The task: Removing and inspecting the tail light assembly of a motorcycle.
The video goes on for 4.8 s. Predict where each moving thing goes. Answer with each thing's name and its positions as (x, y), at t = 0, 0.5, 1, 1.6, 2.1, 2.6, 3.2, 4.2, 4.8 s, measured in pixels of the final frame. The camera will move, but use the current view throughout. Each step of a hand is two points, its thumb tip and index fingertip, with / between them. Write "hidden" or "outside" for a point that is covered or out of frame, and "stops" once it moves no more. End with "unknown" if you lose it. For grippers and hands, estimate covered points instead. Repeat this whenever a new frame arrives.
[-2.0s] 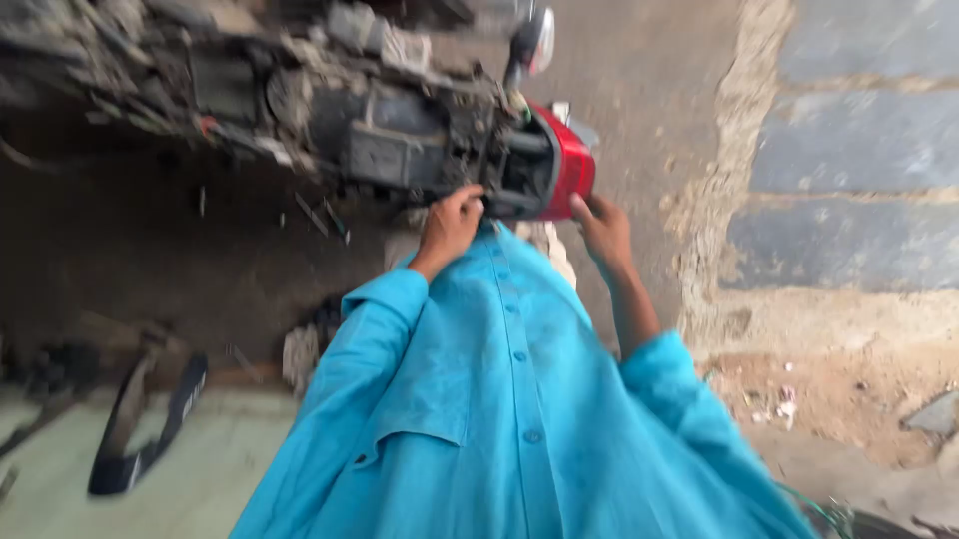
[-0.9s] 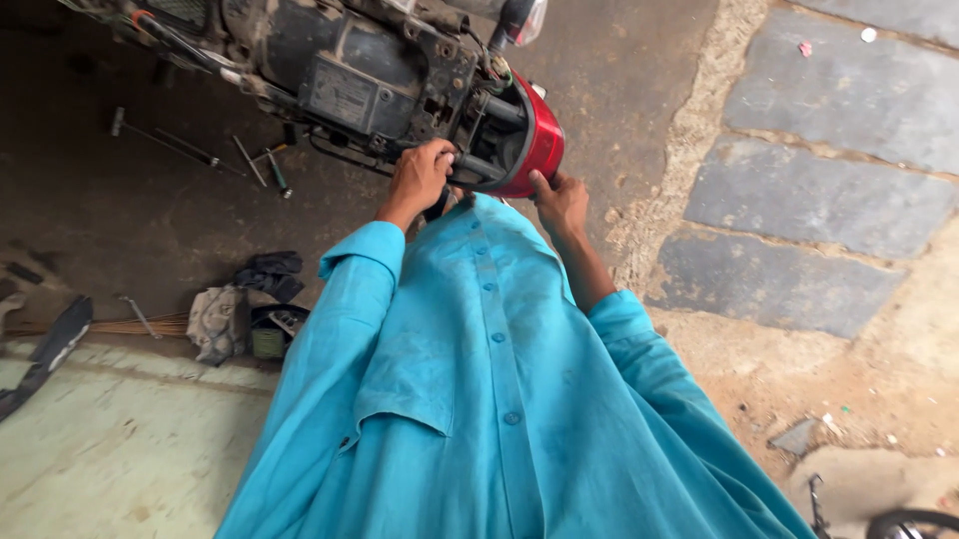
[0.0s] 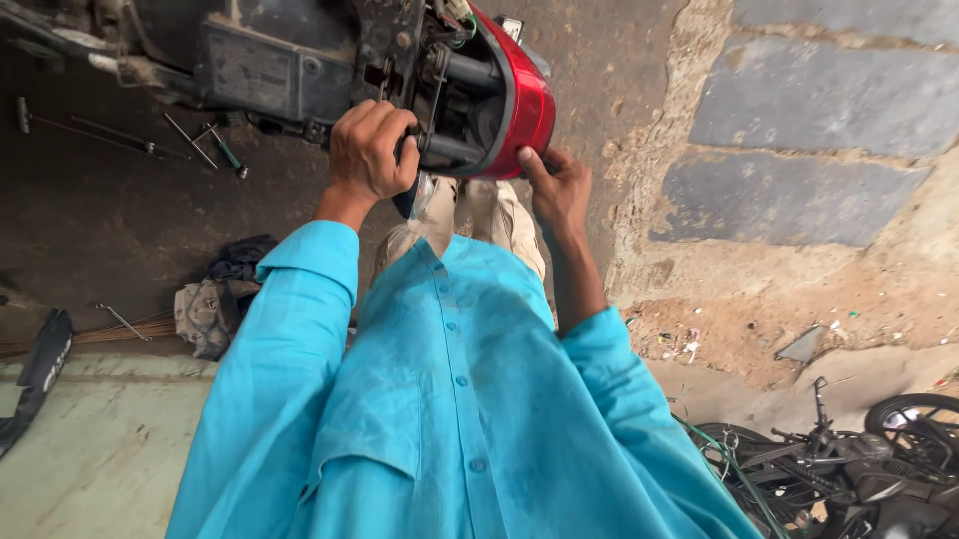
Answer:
red tail light assembly: (503, 102) (500, 110) (494, 104) (495, 111) (491, 119) (482, 76) (488, 68) (502, 46) (504, 41)
left hand: (409, 137)/(406, 129) (419, 124)/(403, 122) (422, 124)/(403, 120) (423, 123)/(401, 130) (426, 121)/(404, 127) (421, 121)/(403, 124) (420, 109)/(401, 121) (496, 43)/(491, 38) (490, 19)/(483, 14)
right hand: (523, 150)/(525, 160) (518, 161)/(521, 171) (516, 161)/(519, 164) (520, 163)/(526, 169) (535, 167)/(539, 173) (524, 104)/(508, 71) (528, 80)/(507, 66) (528, 96)/(508, 67) (533, 96)/(512, 65)

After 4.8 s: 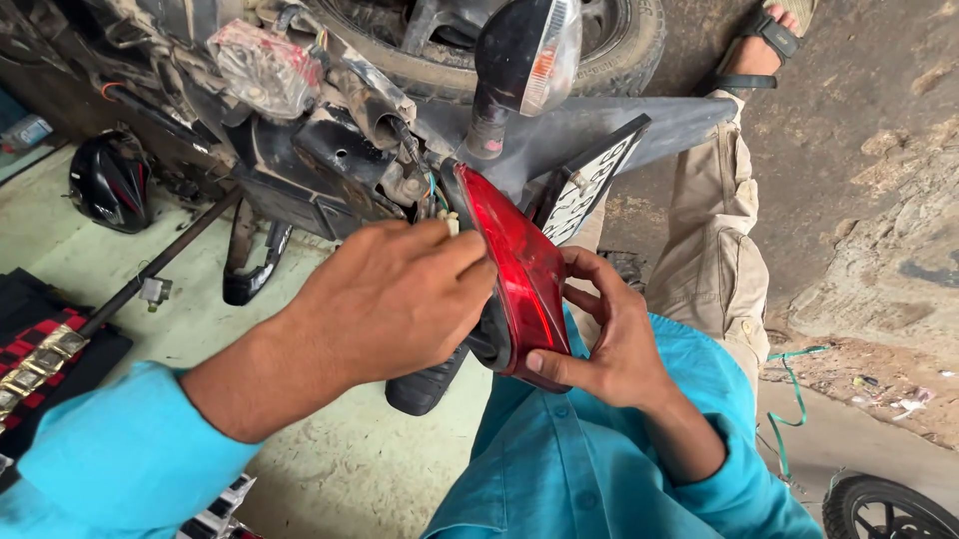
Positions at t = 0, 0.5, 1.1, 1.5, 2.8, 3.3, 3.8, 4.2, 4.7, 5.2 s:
left hand: (464, 287)/(447, 290) (473, 314)/(485, 281) (467, 346)/(494, 275) (480, 319)/(489, 267) (486, 305)/(488, 262) (494, 301)/(480, 257) (493, 309)/(499, 252) (485, 304)/(480, 267) (473, 306)/(477, 261) (505, 298)/(483, 222)
right hand: (533, 358)/(555, 253) (537, 361)/(558, 255) (540, 362)/(562, 257) (538, 356)/(569, 260) (529, 358)/(567, 254) (531, 358)/(572, 257) (524, 356)/(568, 253) (519, 350)/(557, 249) (543, 402)/(558, 274) (568, 422)/(563, 291)

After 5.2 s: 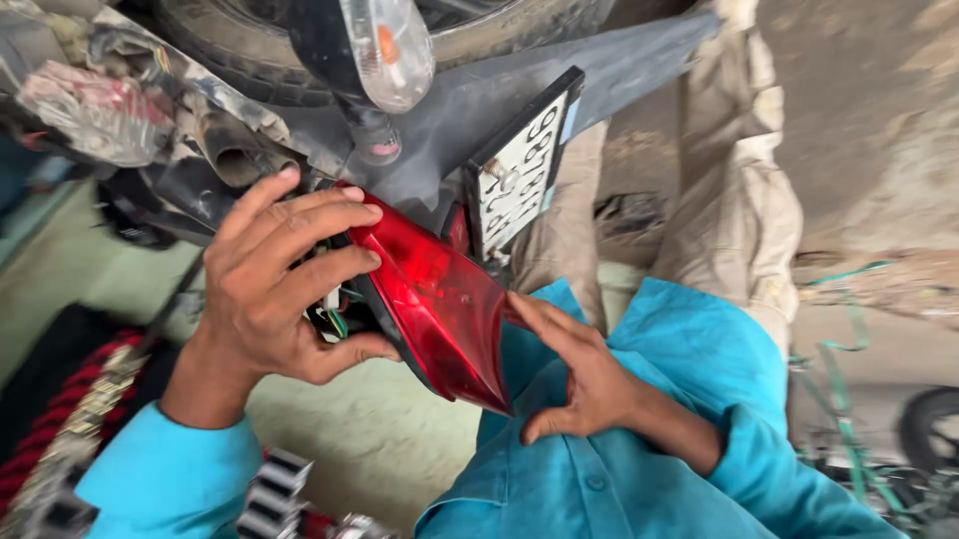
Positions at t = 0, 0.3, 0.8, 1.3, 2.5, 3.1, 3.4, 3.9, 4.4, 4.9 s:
red tail light assembly: (435, 302) (424, 307) (408, 310) (417, 313) (399, 362) (457, 341) (425, 368) (452, 357) (436, 363) (429, 356)
left hand: (413, 345)/(368, 261) (403, 342)/(354, 261) (388, 350)/(345, 269) (395, 346)/(338, 260) (432, 399)/(388, 358) (461, 273)/(474, 232) (433, 295)/(454, 257) (461, 281)/(473, 246) (432, 300)/(447, 255) (433, 297)/(460, 257)
right hand: (532, 448)/(516, 297) (511, 442)/(509, 297) (509, 438)/(508, 298) (516, 426)/(504, 286) (479, 395)/(501, 367) (430, 331)/(466, 274) (338, 315)/(355, 235) (362, 295)/(372, 224) (368, 279)/(379, 212) (357, 280)/(368, 215)

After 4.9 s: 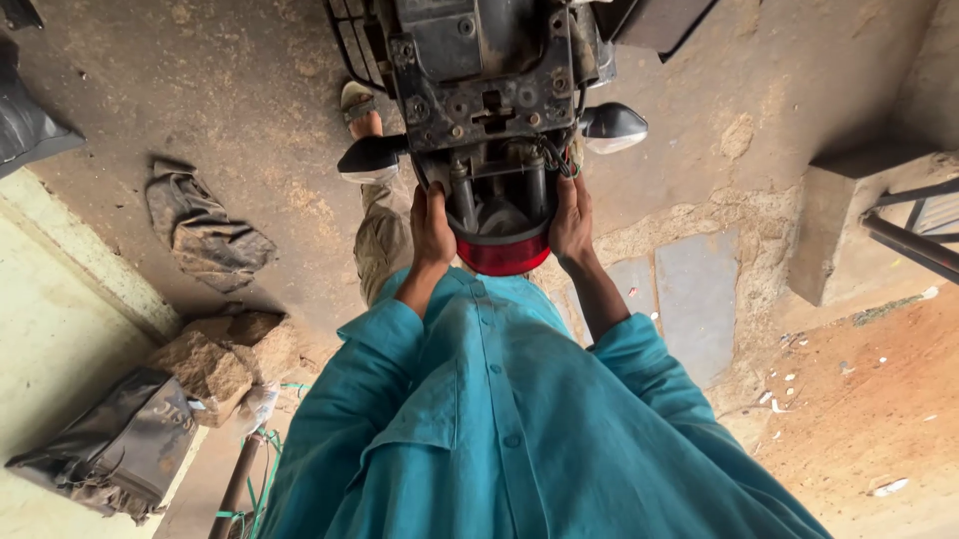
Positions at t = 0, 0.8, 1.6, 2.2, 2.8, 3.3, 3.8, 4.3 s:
red tail light assembly: (502, 225) (505, 245) (505, 245) (505, 245) (505, 245) (505, 245) hidden hidden
left hand: (436, 191)/(448, 188) (219, 141)/(272, 128) (391, 295)/(374, 273) (646, 335)/(750, 312) (289, 459)/(312, 400) outside unknown
right hand: (567, 177)/(554, 156) (333, 537)/(313, 487) (573, 326)/(581, 310) (481, 28)/outside outside outside outside unknown

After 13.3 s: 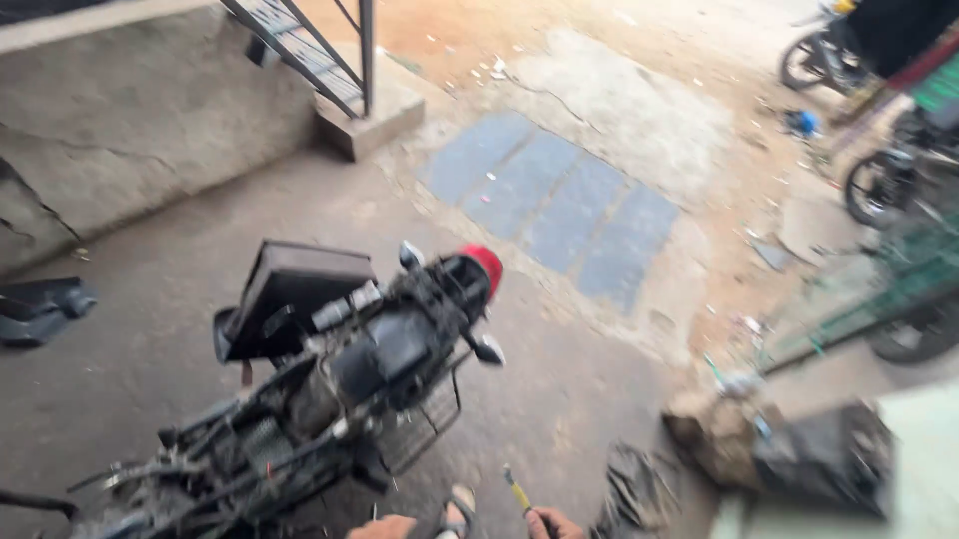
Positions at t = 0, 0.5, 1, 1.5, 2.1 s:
small yellow-handled spanner: (518, 493) (494, 321) (475, 317) stops
left hand: (424, 529)/(426, 505) (490, 326)/(486, 326) (485, 323)/(471, 315) (484, 317)/(463, 316) (490, 312)/(465, 314)
right hand: (533, 512)/(532, 513) (503, 327)/(504, 330) (482, 325)/(490, 330) (481, 320)/(486, 324) (479, 316)/(485, 324)

